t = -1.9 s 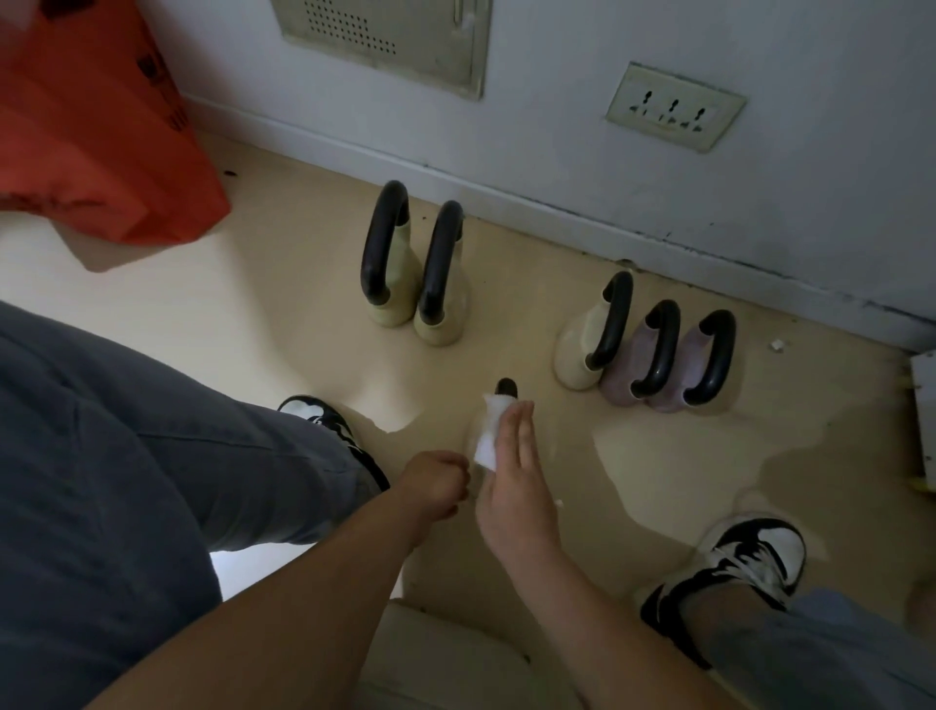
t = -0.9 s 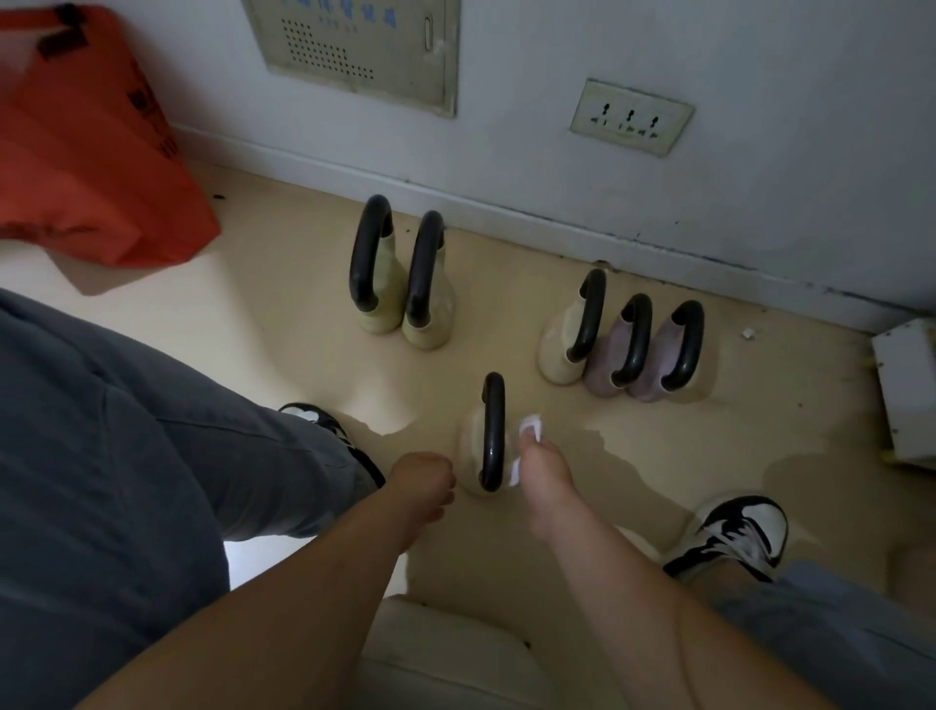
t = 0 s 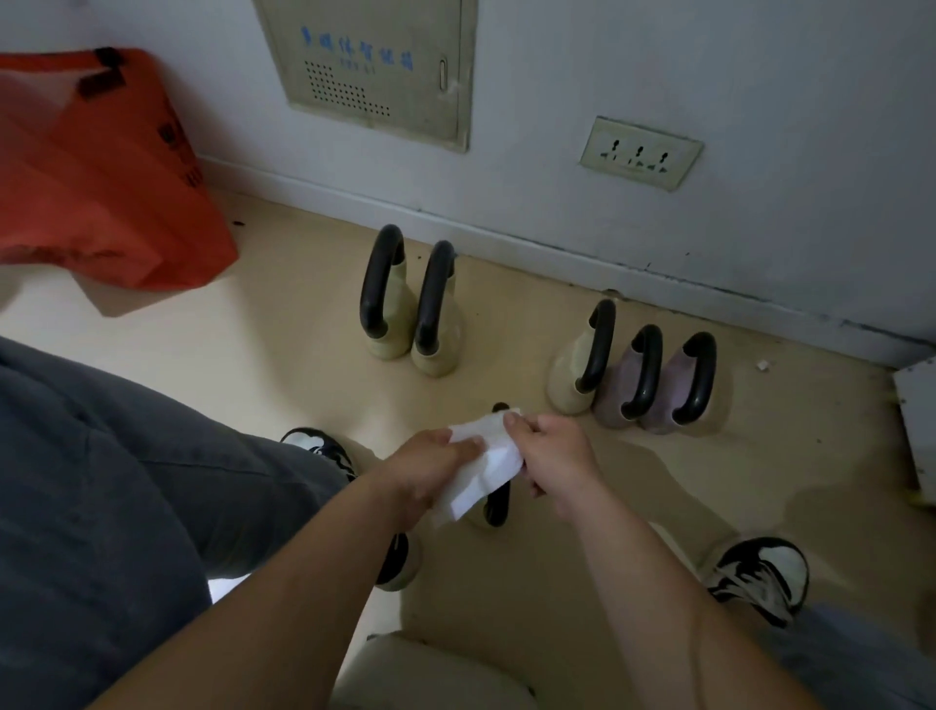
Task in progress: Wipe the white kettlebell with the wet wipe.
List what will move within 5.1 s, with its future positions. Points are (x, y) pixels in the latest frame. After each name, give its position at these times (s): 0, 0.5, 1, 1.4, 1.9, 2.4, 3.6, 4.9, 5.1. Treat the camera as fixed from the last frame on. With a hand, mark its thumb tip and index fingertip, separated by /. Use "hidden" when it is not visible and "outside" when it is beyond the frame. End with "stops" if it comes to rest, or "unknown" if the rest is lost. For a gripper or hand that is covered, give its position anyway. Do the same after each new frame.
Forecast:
white wet wipe: (483, 461) (477, 462) (531, 428) (553, 342) (520, 287) (362, 193) (475, 440) (417, 438) (466, 447)
small white kettlebell with black handle: (496, 483) (496, 483) (520, 433) (542, 340) (535, 334) (531, 348) stops
large cream kettlebell with black handle: (437, 315) (437, 315) (437, 315) (437, 315) (437, 315) (437, 315) (488, 466) (479, 503) (478, 506)
left hand: (479, 439)/(483, 444) (489, 442)/(504, 464) (514, 413)/(530, 417) (540, 323)/(563, 327) (528, 294)/(536, 314) (378, 192)/(380, 211) (498, 442)/(518, 447) (503, 429)/(478, 462) (499, 459)/(479, 484)
right hand: (511, 416)/(509, 444) (537, 424)/(520, 444) (529, 406)/(513, 417) (545, 350)/(546, 337) (551, 303)/(542, 309) (457, 288)/(452, 294) (491, 385)/(478, 426) (506, 524)/(516, 526) (501, 512)/(512, 515)

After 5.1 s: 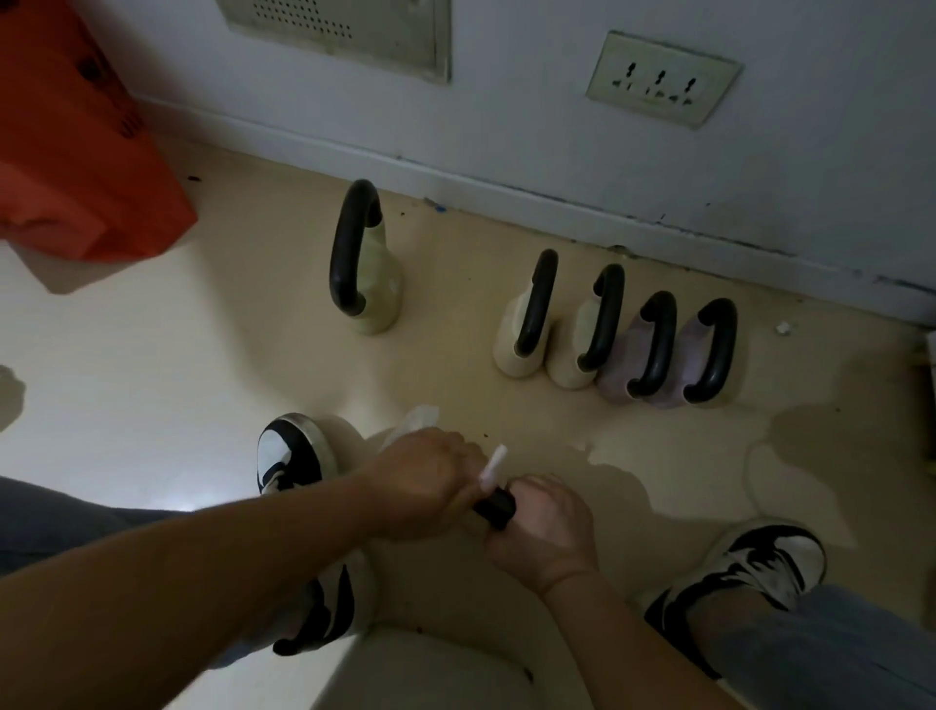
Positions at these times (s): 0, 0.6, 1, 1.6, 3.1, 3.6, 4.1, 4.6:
white wet wipe: (453, 447) (434, 444) (437, 452) (454, 456) (443, 426) (506, 415) (460, 498) (490, 469)
large cream kettlebell with black handle: (471, 495) hidden hidden (501, 511) (492, 503) (483, 530) (495, 485) (501, 473)
left hand: (490, 464)/(470, 484) (509, 489)/(497, 494) (516, 511)/(504, 525) (511, 477)/(487, 486) (438, 440)/(433, 441) (507, 433)/(511, 436) (468, 506)/(485, 529) (506, 489)/(502, 484)
right hand: (494, 513)/(506, 517) (497, 504)/(506, 507) (504, 498)/(511, 502) (501, 545)/(528, 536) (559, 521)/(548, 491) (501, 537)/(488, 554) (525, 435)/(493, 462) (521, 430)/(487, 451)

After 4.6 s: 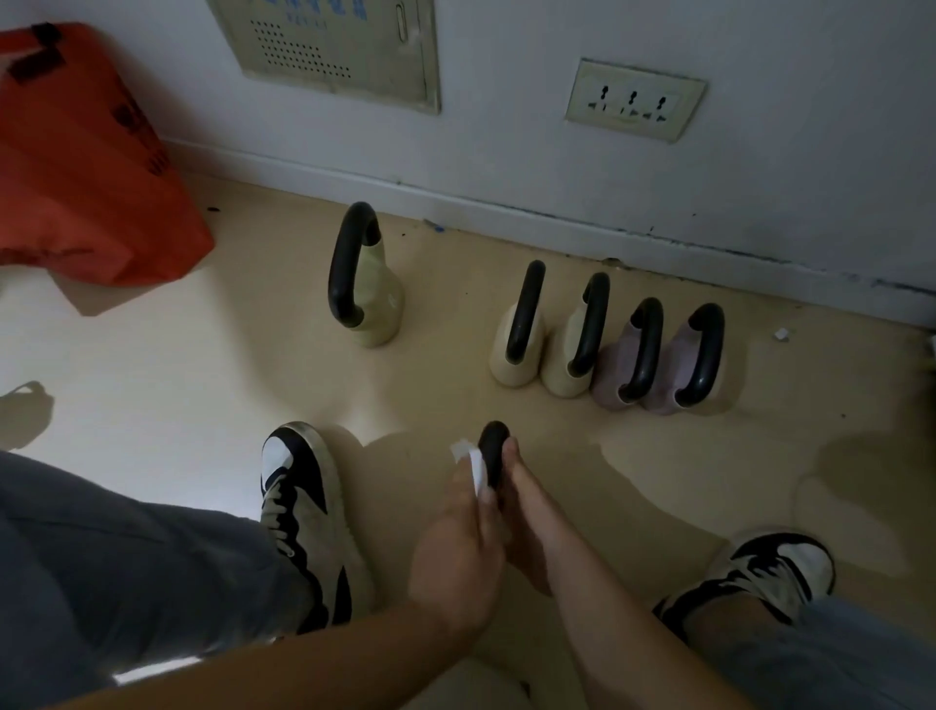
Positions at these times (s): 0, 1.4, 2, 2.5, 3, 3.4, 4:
white wet wipe: (474, 466) (449, 459) (433, 539) (407, 426) (484, 430) (488, 452) (516, 414)
large cream kettlebell with black handle: (493, 476) (476, 511) (469, 514) (465, 514) (479, 517) (475, 517) (471, 518)
left hand: (487, 483)/(488, 482) (463, 465)/(468, 477) (438, 550)/(457, 567) (408, 419)/(428, 445) (519, 507)/(520, 460) (506, 545)/(512, 493) (516, 430)/(499, 434)
right hand: (507, 430)/(480, 454) (474, 448)/(494, 440) (464, 451)/(467, 478) (467, 447)/(462, 485) (521, 441)/(465, 473) (536, 446)/(481, 479) (530, 452)/(488, 468)

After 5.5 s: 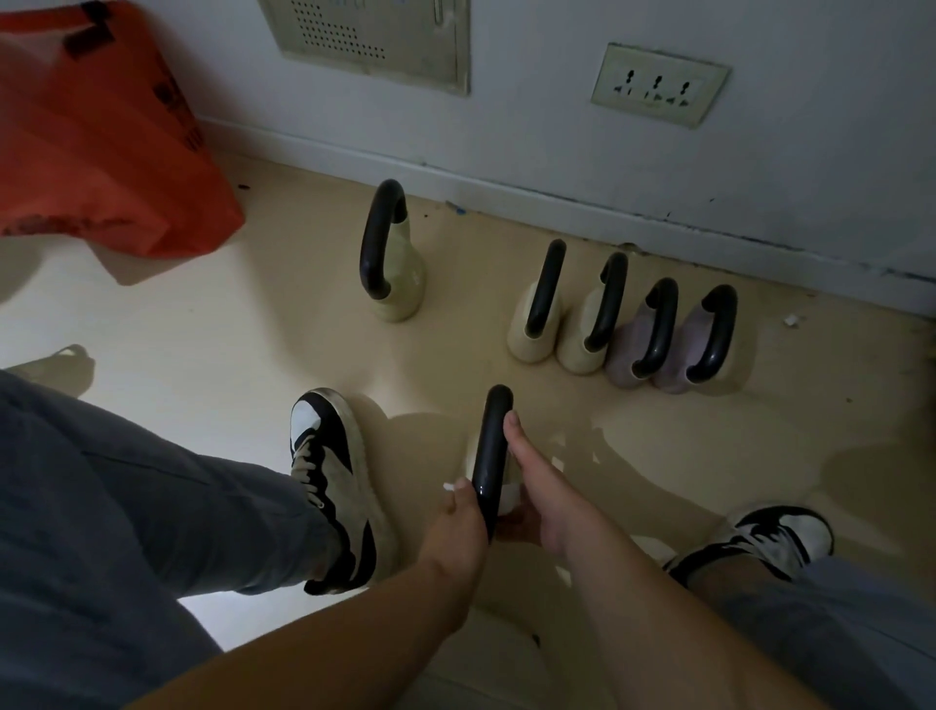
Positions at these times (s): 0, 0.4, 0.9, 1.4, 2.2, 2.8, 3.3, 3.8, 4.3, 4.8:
white wet wipe: (450, 489) (501, 397) (491, 452) (483, 498) (455, 490) (464, 439) (529, 390) (510, 402) (509, 414) (460, 517)
large cream kettlebell with black handle: (491, 461) (491, 470) (491, 479) (490, 456) (493, 466) (496, 458) (493, 485) (491, 488) (490, 479) (488, 470)
left hand: (458, 477)/(479, 492) (526, 425)/(513, 388) (538, 423)/(516, 415) (445, 574)/(469, 574) (461, 483)/(491, 503) (473, 436)/(505, 466) (527, 430)/(528, 391) (525, 470)/(515, 443) (509, 478)/(514, 405) (464, 521)/(472, 540)
right hand: (503, 416)/(483, 468) (525, 409)/(491, 438) (556, 417)/(506, 449) (558, 431)/(510, 463) (487, 423)/(487, 440) (483, 420)/(482, 437) (542, 418)/(494, 445) (555, 426)/(498, 451) (524, 417)/(485, 452) (518, 424)/(495, 450)

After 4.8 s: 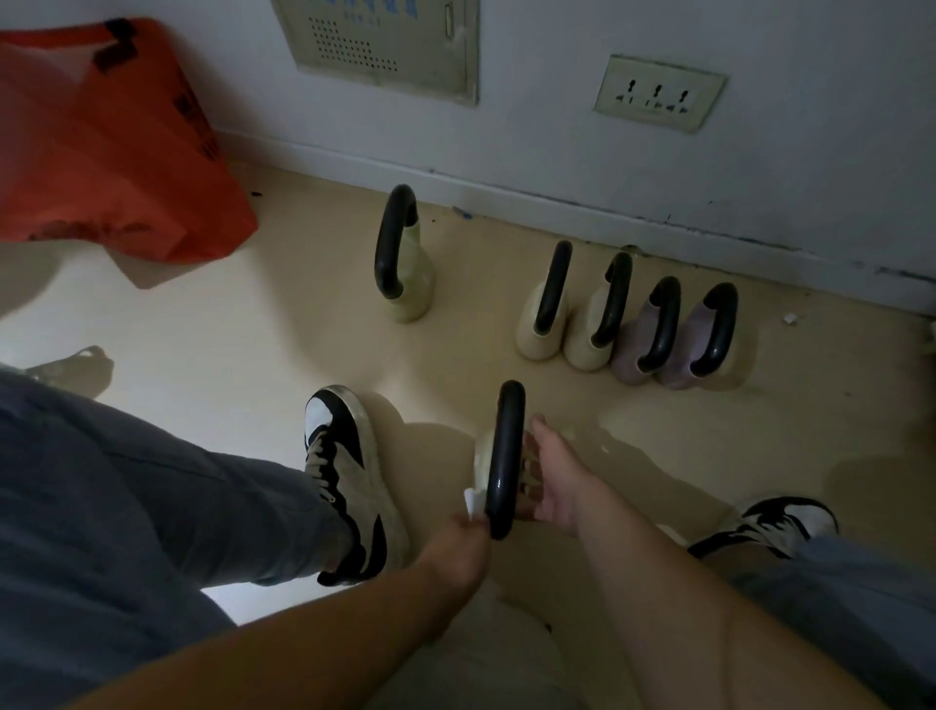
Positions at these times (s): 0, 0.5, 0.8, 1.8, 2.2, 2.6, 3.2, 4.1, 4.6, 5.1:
white wet wipe: (475, 502) (544, 344) (506, 379) (460, 387) (509, 443) (498, 399) (516, 270) (357, 229) (423, 271) (440, 412)
large cream kettlebell with black handle: (500, 458) (501, 473) (492, 473) (503, 457) (507, 466) (485, 440) (500, 301) (495, 292) stops
large cream kettlebell with black handle: (404, 258) (404, 258) (404, 258) (404, 258) (404, 258) (404, 258) (404, 258) (405, 254) (407, 278) (467, 429)
left hand: (480, 505)/(487, 524) (545, 361)/(535, 378) (520, 482)/(509, 458) (463, 383)/(491, 421) (501, 422)/(524, 450) (484, 378)/(506, 397) (500, 238)/(520, 257) (370, 227)/(380, 254) (416, 257)/(423, 269) (499, 432)/(497, 438)
right hand: (530, 413)/(506, 440) (552, 421)/(515, 445) (570, 428)/(526, 455) (547, 425)/(512, 461) (530, 412)/(482, 435) (511, 369)/(457, 385) (513, 253)/(494, 261) (427, 243)/(419, 252) (435, 272)/(423, 267) (463, 378)/(462, 405)

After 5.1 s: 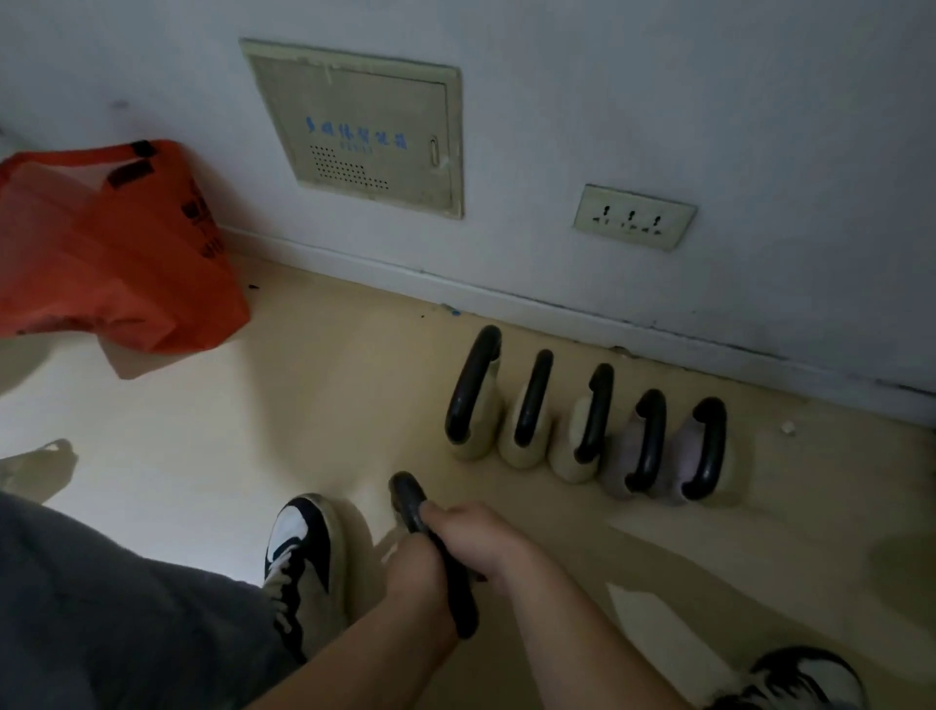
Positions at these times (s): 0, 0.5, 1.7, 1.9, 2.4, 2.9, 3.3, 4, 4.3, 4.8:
white wet wipe: (401, 539) (458, 652) (476, 556) (475, 557) (465, 570) (525, 622) (529, 603) (496, 597) (369, 485) (480, 541)
large cream kettlebell with black handle: (434, 553) (483, 596) (482, 609) (481, 612) (480, 605) (469, 607) (461, 602) (469, 597) (469, 598) (500, 595)
left hand: (464, 567)/(464, 569) (465, 551)/(478, 560) (491, 570)/(465, 574) (488, 547)/(452, 578) (476, 553)/(460, 552) (511, 649)/(500, 627) (522, 639)/(509, 616) (508, 650)/(514, 634) (367, 479)/(371, 513) (481, 563)/(497, 600)
right hand: (424, 506)/(424, 534) (450, 548)/(456, 576) (464, 646)/(478, 614) (464, 662)/(479, 653) (462, 656)/(475, 649) outside/(512, 677) (541, 690)/(539, 654) (550, 586)/(521, 634) (506, 589)/(503, 639) (508, 546)/(464, 676)

